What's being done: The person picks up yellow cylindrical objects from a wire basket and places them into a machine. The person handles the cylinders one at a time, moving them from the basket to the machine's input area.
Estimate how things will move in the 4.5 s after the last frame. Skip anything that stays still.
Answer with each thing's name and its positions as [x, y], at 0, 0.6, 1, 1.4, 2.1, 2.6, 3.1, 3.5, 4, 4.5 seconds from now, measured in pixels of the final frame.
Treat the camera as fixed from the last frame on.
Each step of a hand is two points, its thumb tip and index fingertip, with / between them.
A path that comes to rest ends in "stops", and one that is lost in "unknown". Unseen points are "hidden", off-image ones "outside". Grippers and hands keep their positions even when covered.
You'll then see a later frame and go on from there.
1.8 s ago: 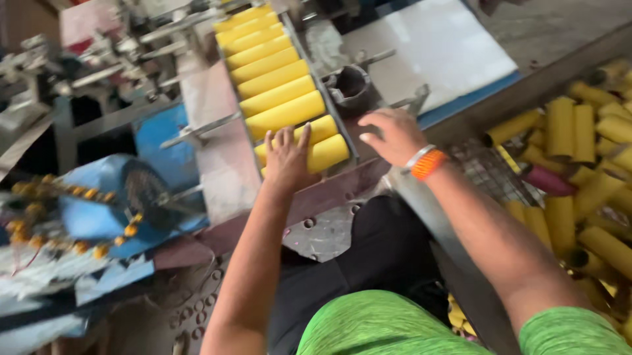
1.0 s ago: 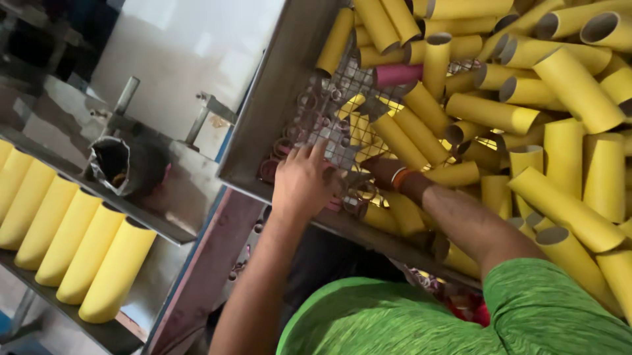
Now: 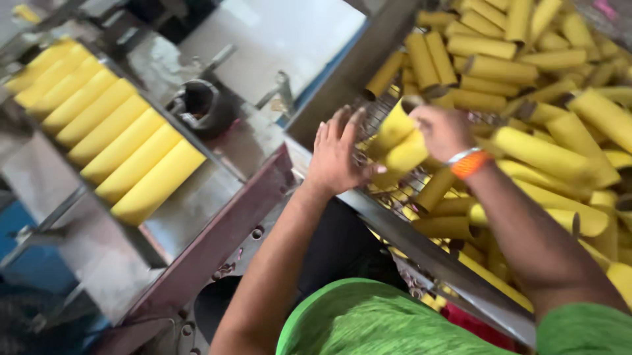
pair of yellow tubes: [398, 143] [176, 192] [171, 212] [136, 181] stops
pair of yellow tubes: hidden hidden hidden [412, 176] [418, 168] [439, 145] [160, 113] [190, 125] [139, 180] [146, 213]
left hand: [384, 167]/[361, 109] [211, 221]/[160, 171] [244, 204]/[199, 157] [384, 170]/[367, 131] [371, 147]/[362, 134] [375, 156]/[370, 148] [375, 205]/[370, 179] [370, 203]/[365, 173] [214, 188]/[131, 155] [233, 193]/[184, 148]
right hand: [421, 123]/[414, 117] [201, 164]/[194, 155] [352, 128]/[352, 120] [403, 167]/[404, 150] [398, 157]/[390, 152] [461, 96]/[457, 98] [178, 31]/[172, 37] [185, 63]/[174, 65] [200, 103]/[189, 97] [339, 94]/[337, 88]

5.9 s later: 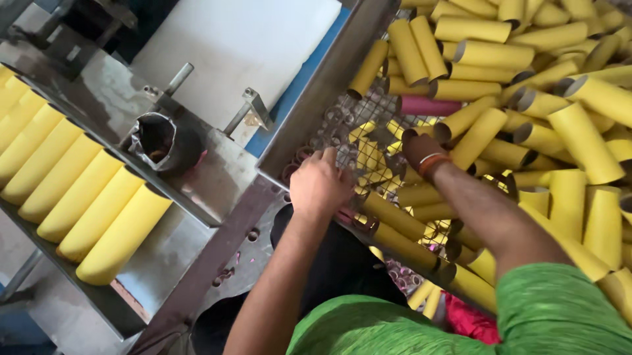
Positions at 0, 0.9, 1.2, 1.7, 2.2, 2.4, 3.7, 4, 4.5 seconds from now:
pair of yellow tubes: [420, 158] [144, 251] [138, 252] [98, 225] stops
pair of yellow tubes: hidden hidden hidden hidden hidden [388, 239] [138, 269] [106, 256] [106, 256]
left hand: [348, 170]/[333, 163] [191, 266]/[143, 240] [183, 268]/[133, 243] [363, 202]/[347, 171] [358, 196]/[345, 180] [357, 193]/[344, 174] [201, 258]/[145, 225] [289, 222]/[252, 180] [344, 189]/[326, 179]
right hand: [406, 149]/[407, 142] [177, 215]/[161, 217] [265, 172]/[259, 165] [399, 210]/[392, 197] [376, 221]/[362, 204] [352, 228]/[349, 219] [222, 196]/[217, 182] [377, 154]/[371, 146] [372, 179]/[357, 163]

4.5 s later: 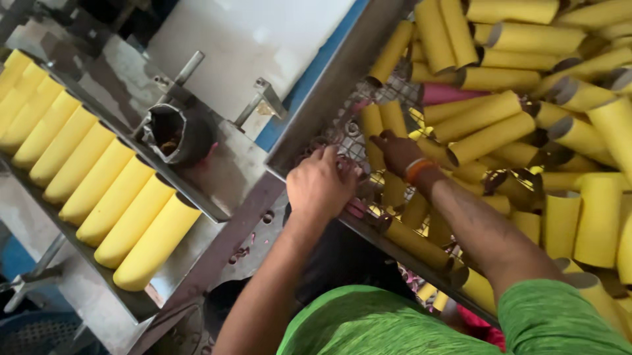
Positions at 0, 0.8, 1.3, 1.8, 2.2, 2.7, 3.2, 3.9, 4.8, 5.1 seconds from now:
pair of yellow tubes: [393, 158] [401, 169] [246, 182] [161, 232] [125, 213] stops
pair of yellow tubes: hidden hidden hidden hidden hidden [436, 205] [432, 209] [433, 194] [147, 240] [137, 244]
left hand: [355, 169]/[335, 156] [366, 162]/[347, 147] [287, 237]/[225, 207] [208, 235]/[166, 219] [277, 211]/[235, 174] [367, 163]/[347, 156] [365, 163]/[341, 159] [369, 204]/[348, 160] [191, 243]/[151, 226] [198, 244]/[150, 222]
right hand: [387, 156]/[372, 138] [410, 134]/[399, 125] [301, 114]/[296, 84] [165, 197]/[163, 189] [347, 138]/[349, 127] [398, 138]/[407, 112] [414, 186]/[415, 168] [474, 159]/[476, 126] [176, 191]/[176, 182] [297, 139]/[287, 102]

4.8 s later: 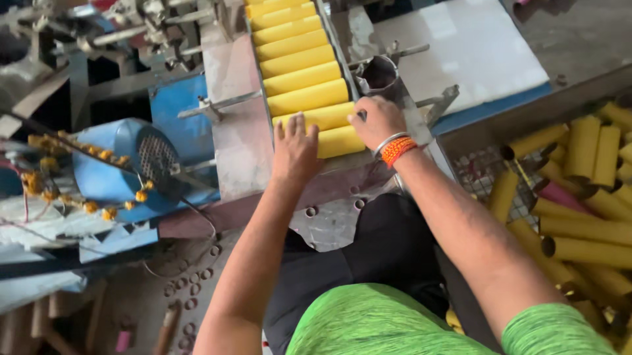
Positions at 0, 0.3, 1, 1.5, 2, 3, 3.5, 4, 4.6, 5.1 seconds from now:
pair of yellow tubes: [318, 131] [317, 127] [301, 71] stops
pair of yellow tubes: hidden hidden [563, 239] [529, 216] [504, 131] [317, 142] [313, 120] stops
pair of yellow tubes: hidden hidden hidden hidden hidden hidden hidden [502, 270] [537, 215] [418, 162]
left hand: [322, 161]/[313, 128] [343, 160]/[336, 120] [487, 186]/[475, 173] [504, 182]/[492, 166] [446, 229]/[447, 203] [304, 162]/[303, 140] [484, 200]/[495, 172] [500, 196]/[490, 188] [520, 209]/[524, 176] [401, 201]/[409, 161]
right hand: [352, 117]/[357, 111] [472, 133]/[489, 105] [593, 239]/[626, 232] [532, 231]/[539, 225] [567, 124]/[609, 99] [371, 120]/[375, 111] [470, 251]/[477, 236] [469, 253]/[472, 238] [572, 220]/[569, 204] [472, 157]/[478, 135]

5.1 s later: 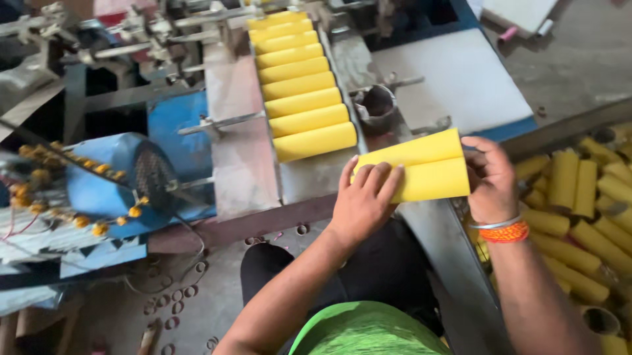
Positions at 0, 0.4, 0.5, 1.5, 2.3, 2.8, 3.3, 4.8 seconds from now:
pair of yellow tubes: [410, 169] [361, 162] [346, 155] [300, 68] stops
pair of yellow tubes: hidden hidden hidden [518, 205] [491, 213] [511, 206] [434, 156] [309, 114]
left hand: [394, 204]/[402, 167] [350, 191]/[345, 155] [334, 183]/[330, 150] [494, 214]/[495, 202] [508, 210]/[494, 205] [503, 207]/[499, 185] [437, 197]/[436, 147] [493, 222]/[483, 211]
right hand: [459, 164]/[465, 144] [397, 155]/[400, 136] [380, 150]/[382, 131] [453, 244]/[462, 232] [475, 199]/[474, 188] [511, 205]/[502, 190] [476, 141]/[484, 125] [484, 272]/[483, 254]

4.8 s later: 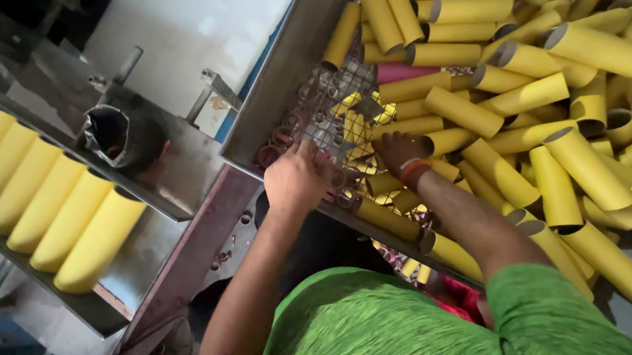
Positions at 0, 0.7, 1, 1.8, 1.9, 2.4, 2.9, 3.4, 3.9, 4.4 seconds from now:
pair of yellow tubes: [397, 189] [372, 152] [311, 210] [115, 260] [127, 256] [106, 248] [59, 230] stops
pair of yellow tubes: hidden hidden hidden hidden hidden hidden [417, 141] [420, 140] [391, 96] [80, 271]
left hand: [328, 160]/[314, 155] [339, 164]/[316, 122] [300, 216]/[247, 152] [158, 270]/[89, 259] [173, 265]/[103, 247] [168, 263]/[111, 245] [316, 172]/[305, 156] [309, 201]/[323, 189] outside [208, 287]/[135, 280]
right hand: [387, 163]/[377, 147] [381, 152]/[382, 145] [333, 178]/[313, 151] [110, 234]/[107, 178] [121, 251]/[114, 193] [367, 95]/[377, 73] [371, 153]/[365, 139] [379, 149]/[375, 139] [422, 76]/[416, 63] [187, 162]/[149, 153]

